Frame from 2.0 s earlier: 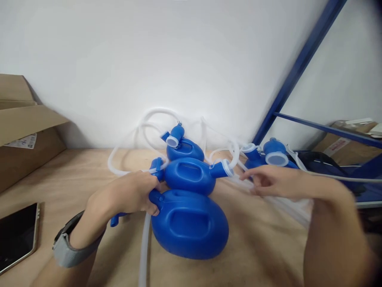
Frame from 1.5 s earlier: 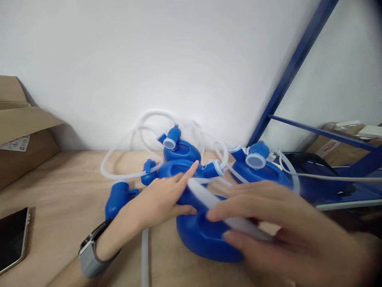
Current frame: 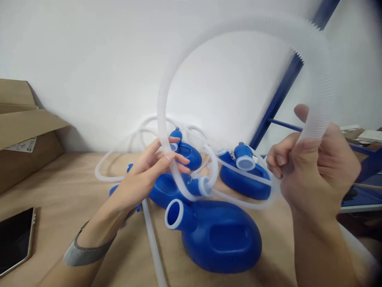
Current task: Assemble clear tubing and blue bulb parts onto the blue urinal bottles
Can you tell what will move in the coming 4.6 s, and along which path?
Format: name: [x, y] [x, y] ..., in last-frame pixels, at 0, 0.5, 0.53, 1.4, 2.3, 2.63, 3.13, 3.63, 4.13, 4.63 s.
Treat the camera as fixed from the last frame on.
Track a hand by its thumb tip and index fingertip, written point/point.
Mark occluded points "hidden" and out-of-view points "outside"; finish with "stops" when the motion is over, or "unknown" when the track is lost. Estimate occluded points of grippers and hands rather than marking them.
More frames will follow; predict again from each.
blue urinal bottle: [220, 236] [220, 236] [220, 236] [220, 236] [220, 236] [220, 236] [220, 236] [222, 250] [215, 233] [215, 232]
clear corrugated tube with cap: [230, 26] [138, 183] [136, 186] [188, 136] [170, 175] [156, 170] [191, 149] [177, 168] [179, 163] [181, 158]
left hand: [175, 149]/[177, 139] [113, 108]/[121, 116] [110, 107]/[119, 115] [205, 212]/[198, 183] [156, 175]/[159, 175] [133, 174]/[146, 161] [178, 195]/[186, 176] [134, 208]/[150, 191] [147, 199]/[157, 188] [165, 221]/[174, 191]
right hand: [295, 134]/[287, 109] [240, 177]/[233, 141] [238, 181]/[228, 146] [201, 194]/[190, 186] [204, 218]/[194, 180] [197, 182]/[190, 172] [189, 204]/[180, 173] [216, 250]/[189, 214] [202, 230]/[187, 206] [203, 231]/[189, 207]

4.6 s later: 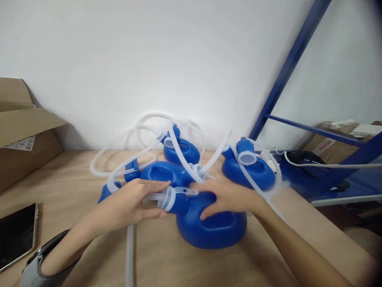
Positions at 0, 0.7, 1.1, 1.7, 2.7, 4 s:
clear corrugated tube with cap: [179, 153] [172, 143] [174, 143] [176, 145] [193, 145] [181, 149]
left hand: [164, 212]/[172, 184] [161, 211]/[180, 189] [162, 211]/[181, 191] [167, 213]/[177, 183] [171, 203]/[172, 187] [187, 192]/[180, 202]
right hand: [200, 220]/[188, 199] [199, 222]/[187, 198] [198, 223]/[187, 197] [200, 221]/[187, 198] [197, 222]/[193, 205] [192, 199]/[189, 201]

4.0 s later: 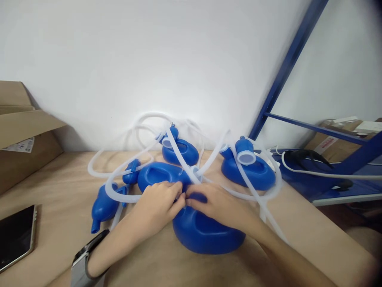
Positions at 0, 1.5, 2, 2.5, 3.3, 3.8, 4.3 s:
blue urinal bottle: [208, 228] [207, 225] [202, 219] [196, 222] stops
clear corrugated tube with cap: [175, 149] [176, 147] [176, 147] [227, 183] [146, 171] [149, 155] [183, 112]
blue bulb part with handle: [106, 204] [106, 204] [86, 224] [138, 274] [53, 225] [94, 157] [160, 174]
left hand: [183, 193]/[176, 203] [105, 183]/[100, 182] [108, 200]/[110, 190] outside/[173, 211] [102, 159]/[123, 163] [97, 129]/[113, 137] [147, 164]/[141, 158]
right hand: [188, 200]/[185, 202] [188, 216]/[180, 188] [185, 200]/[181, 178] [213, 127]/[210, 119] [164, 187]/[159, 151] [182, 172]/[173, 160] [205, 148]/[214, 157]

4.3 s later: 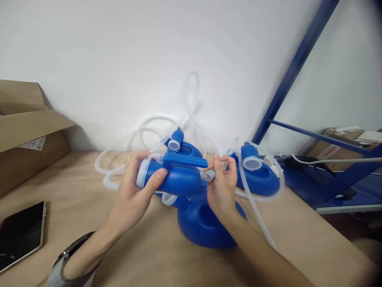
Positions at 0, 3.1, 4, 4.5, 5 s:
clear corrugated tube with cap: [194, 118] [243, 152] [239, 135] [231, 137] [242, 133]
blue bulb part with handle: [173, 175] hidden [175, 184] [174, 189] [173, 194]
right hand: [215, 153]/[222, 161] [220, 164]/[213, 156] [222, 169]/[230, 194] [232, 176]/[227, 199] [232, 171]/[220, 169]

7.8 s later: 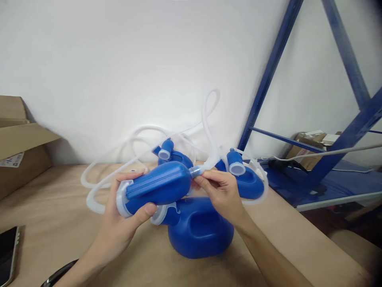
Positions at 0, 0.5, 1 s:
left hand: [153, 197]/[137, 178] [154, 193]/[141, 176] [151, 197]/[150, 179]
right hand: [195, 174]/[191, 185] [192, 172]/[188, 176] [190, 177]/[184, 179]

